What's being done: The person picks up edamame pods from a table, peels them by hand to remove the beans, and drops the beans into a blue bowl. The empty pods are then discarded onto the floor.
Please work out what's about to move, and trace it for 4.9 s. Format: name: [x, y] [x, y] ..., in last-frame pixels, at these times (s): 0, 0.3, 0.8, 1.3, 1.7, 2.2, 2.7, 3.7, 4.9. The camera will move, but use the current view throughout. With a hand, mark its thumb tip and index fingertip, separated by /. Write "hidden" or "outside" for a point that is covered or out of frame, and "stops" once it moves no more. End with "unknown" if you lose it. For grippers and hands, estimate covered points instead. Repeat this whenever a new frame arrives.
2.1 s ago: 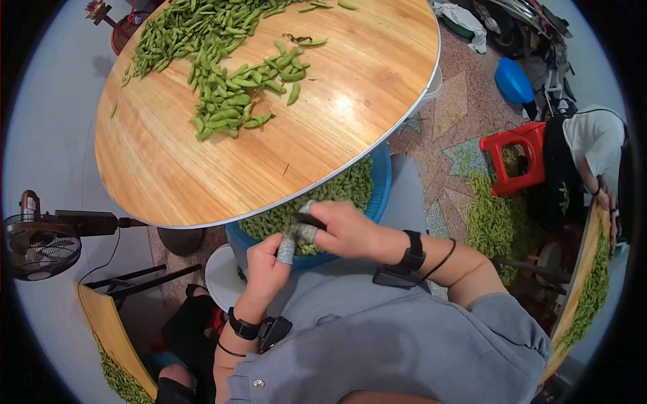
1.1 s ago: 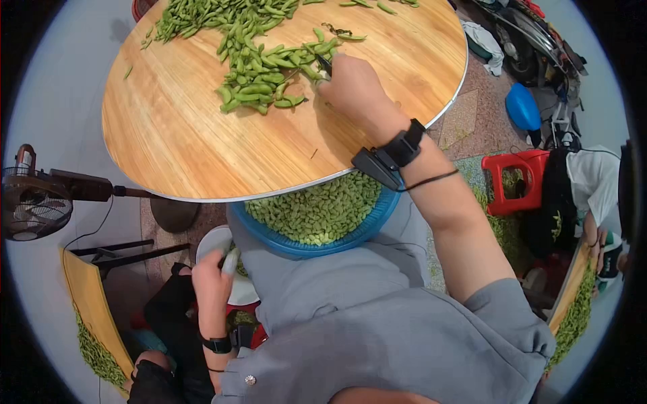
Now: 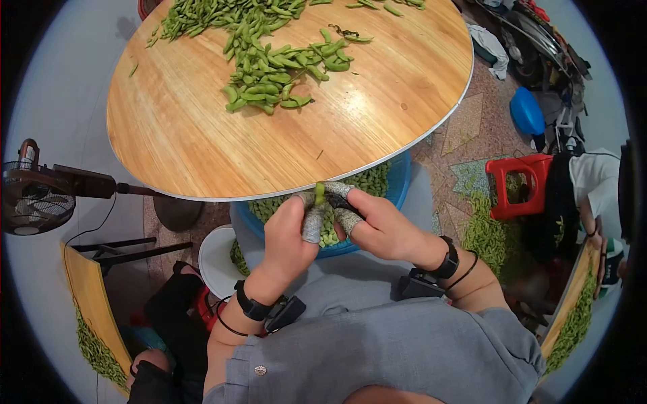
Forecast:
small black knife: [341, 202] [332, 200] [336, 206] [343, 207] [335, 215] [328, 204] [311, 135] [318, 175] [315, 199]
green edamame pod: [319, 193] [315, 197] [318, 201] [324, 221] [323, 220] [311, 215] [206, 254] hidden hidden
green edamame pod: [289, 104] [289, 104] [289, 104] [289, 104] [289, 104] [289, 104] [289, 104] [298, 191] [298, 202]
left hand: [322, 209]/[317, 198] [312, 214]/[306, 204] [311, 215]/[306, 213] [317, 226]/[323, 227] [316, 228]/[314, 223] [303, 223]/[302, 222] [217, 260]/[207, 260] [287, 204]/[299, 196] [291, 217]/[286, 204]
right hand: [348, 218]/[329, 204] [337, 213]/[315, 202] [339, 221]/[321, 212] [328, 228]/[334, 218] [330, 228]/[337, 215] [324, 220]/[324, 204] [310, 143]/[305, 126] [302, 197]/[293, 186] [322, 214]/[296, 200]

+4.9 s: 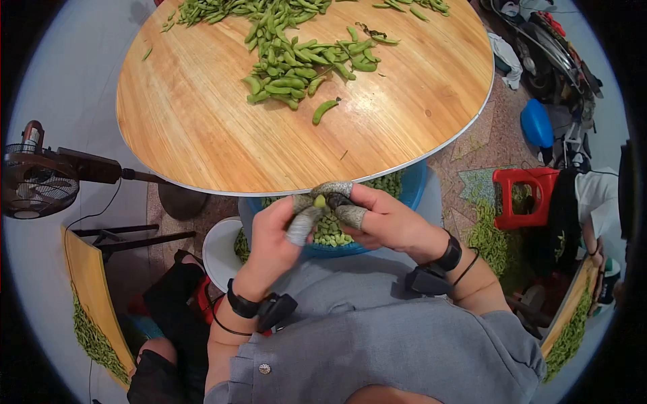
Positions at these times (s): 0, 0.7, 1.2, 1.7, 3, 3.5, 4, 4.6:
small black knife: [340, 201] [352, 208] [359, 211] [327, 110] [348, 200] [350, 210] [366, 205] [365, 203]
green edamame pod: [319, 202] [323, 200] [347, 233] hidden hidden hidden hidden hidden
green edamame pod with dark tip: [322, 110] [322, 110] [322, 110] [318, 116] [325, 199] [328, 211] [340, 208] [343, 223]
left hand: [313, 217]/[309, 204] [321, 213]/[323, 218] [344, 238]/[344, 234] [241, 261]/[227, 260] [317, 218]/[314, 212] [329, 221]/[325, 205] [331, 226]/[340, 225] [330, 243]/[338, 245]
right hand: [346, 216]/[320, 200] [351, 222]/[333, 203] [350, 229]/[350, 214] [325, 129]/[332, 114] [352, 214]/[332, 194] [361, 226]/[336, 212] [369, 223]/[350, 211] [365, 214]/[369, 202]

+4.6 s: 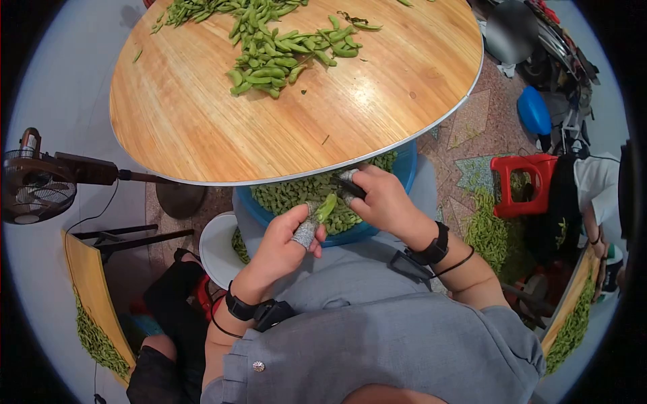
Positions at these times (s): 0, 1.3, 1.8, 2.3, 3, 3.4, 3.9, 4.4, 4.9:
small black knife: [351, 188] [314, 101] [327, 175] [333, 181] [334, 191] [347, 172] [349, 180] [354, 188] [350, 188]
green edamame pod: hidden [279, 102] [290, 172] [307, 177] [311, 192] [323, 188] [328, 195] [333, 204] [313, 196]
left hand: [314, 229]/[322, 230] [241, 196]/[243, 177] [291, 188]/[295, 183] [295, 191]/[306, 182] [301, 200]/[307, 193] [309, 195]/[321, 193] [322, 207]/[312, 204] [322, 220]/[334, 216] [310, 213]/[318, 203]
right hand: [351, 199]/[354, 187] [308, 113]/[312, 97] [332, 192]/[312, 167] [341, 202]/[314, 181] [340, 206]/[311, 193] [338, 185]/[329, 187] [342, 201]/[337, 195] [348, 203]/[344, 203] [351, 200]/[355, 187]

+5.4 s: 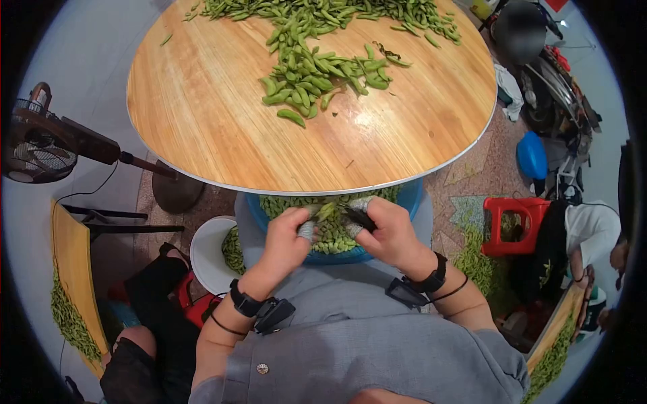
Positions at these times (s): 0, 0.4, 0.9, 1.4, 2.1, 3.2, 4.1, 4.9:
small black knife: [359, 217] [287, 113] [305, 148] [330, 182] [349, 215] [344, 235] [368, 221] [361, 221]
green edamame pod: [326, 211] [220, 250] [223, 243] hidden hidden hidden hidden hidden
green edamame pod: [291, 116] [294, 128] [297, 146] [310, 219] [321, 211] [321, 233] [334, 227] [335, 239]
left hand: [311, 231]/[320, 214] [214, 264]/[218, 250] [228, 258]/[230, 245] [300, 232]/[307, 225] [317, 228]/[327, 223] [310, 236]/[319, 246] [324, 244]/[331, 243] [333, 251]/[340, 253]
right hand: [354, 224]/[360, 214] [292, 119]/[296, 112] [305, 160]/[310, 151] [319, 200]/[313, 203] [352, 231]/[329, 211] [347, 240]/[328, 233] [358, 231]/[353, 212] [347, 233]/[343, 228]

